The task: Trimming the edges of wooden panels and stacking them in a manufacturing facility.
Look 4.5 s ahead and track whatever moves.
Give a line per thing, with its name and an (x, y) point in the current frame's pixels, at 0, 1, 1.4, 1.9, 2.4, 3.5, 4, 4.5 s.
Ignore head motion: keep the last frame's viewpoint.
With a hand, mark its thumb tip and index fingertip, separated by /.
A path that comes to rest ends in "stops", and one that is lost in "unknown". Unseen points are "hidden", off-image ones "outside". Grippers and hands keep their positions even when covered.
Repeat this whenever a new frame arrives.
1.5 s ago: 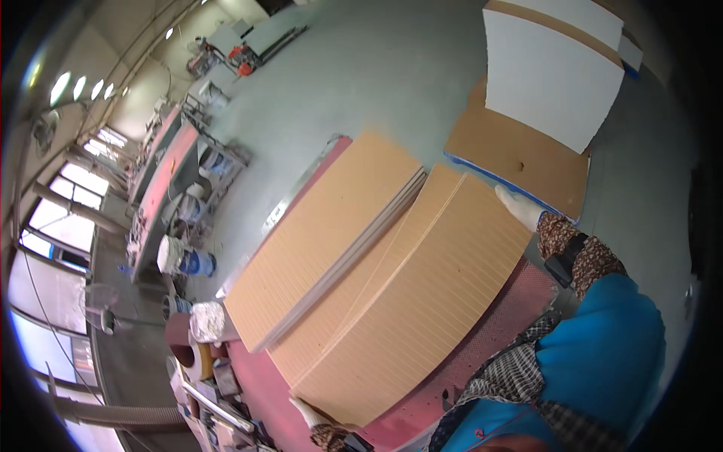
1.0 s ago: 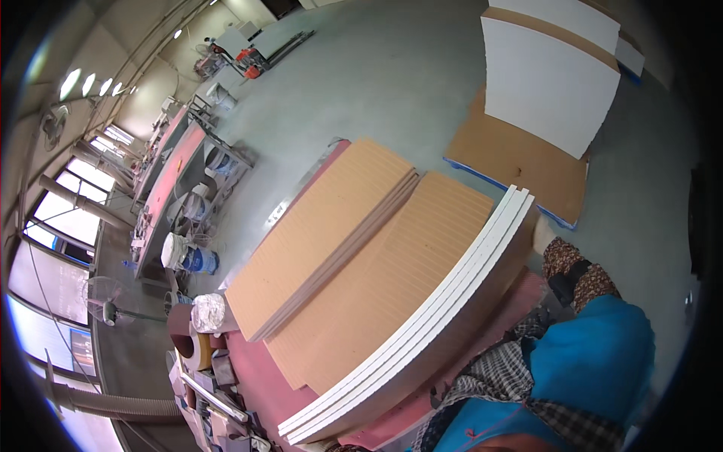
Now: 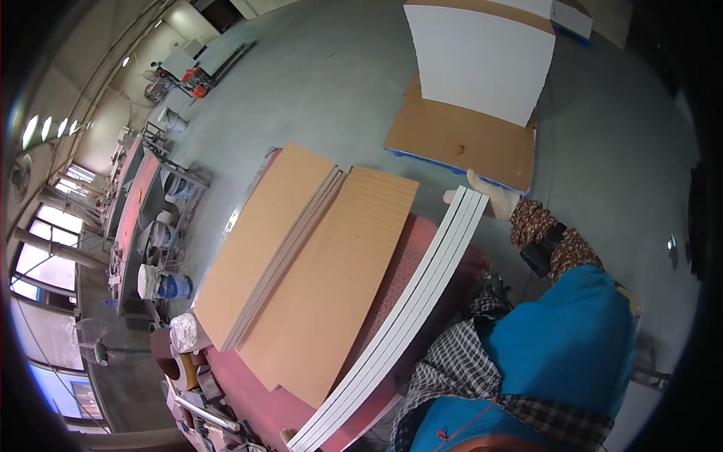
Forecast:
stack of white-edged wooden panels: (404, 328) (410, 306) (442, 301) (540, 259) (572, 201) (518, 64) (506, 59) (497, 53)
left hand: (276, 403)/(288, 396) (279, 331)/(293, 328) (284, 316)/(296, 315) (329, 272)/(336, 277) (402, 147)/(403, 162) (424, 34)/(426, 48) (408, 36)/(412, 49) (395, 45)/(401, 55)
right hand: (472, 168)/(451, 195) (462, 199)/(458, 192) (490, 203)/(483, 192) (604, 193)/(602, 200) (626, 173)/(622, 182) (589, 66)/(582, 72) (582, 63)/(575, 72) (583, 61)/(573, 68)

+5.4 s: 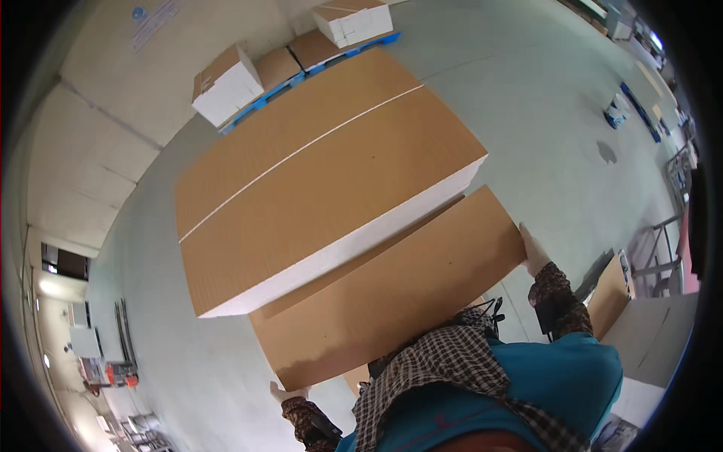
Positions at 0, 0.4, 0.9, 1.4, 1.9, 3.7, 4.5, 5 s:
stack of white-edged wooden panels: (407, 296) (395, 284) (390, 281) (389, 277) (386, 277) hidden hidden hidden
left hand: (268, 382)/(283, 370) (248, 371)/(268, 357) (253, 343)/(273, 334) (257, 317)/(274, 314) (255, 318)/(268, 319) outside/(453, 450) outside outside
right hand: (521, 225)/(510, 233) (511, 228)/(498, 235) (500, 224)/(500, 241) (499, 226)/(499, 242) (493, 225)/(501, 236) (395, 197)/(389, 174) outside outside

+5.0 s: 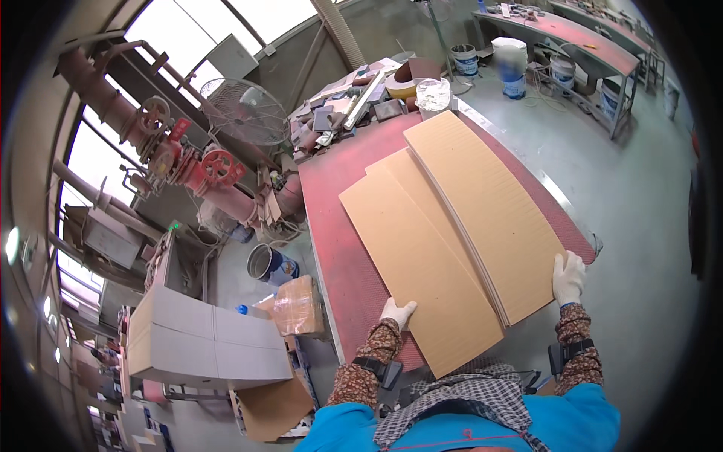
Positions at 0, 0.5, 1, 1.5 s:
tan wooden panel: (418, 266) (429, 246) (393, 213) (393, 213)
tan ribbed wooden panel: (491, 209) (491, 212) (478, 227) (454, 249)
left hand: (411, 304)/(401, 297) (422, 279)/(401, 276) (446, 259)/(451, 271) (419, 291)/(421, 304)
right hand: (558, 258)/(568, 253) (560, 262)/(570, 260) (512, 302)/(526, 300) (478, 347)/(478, 364)

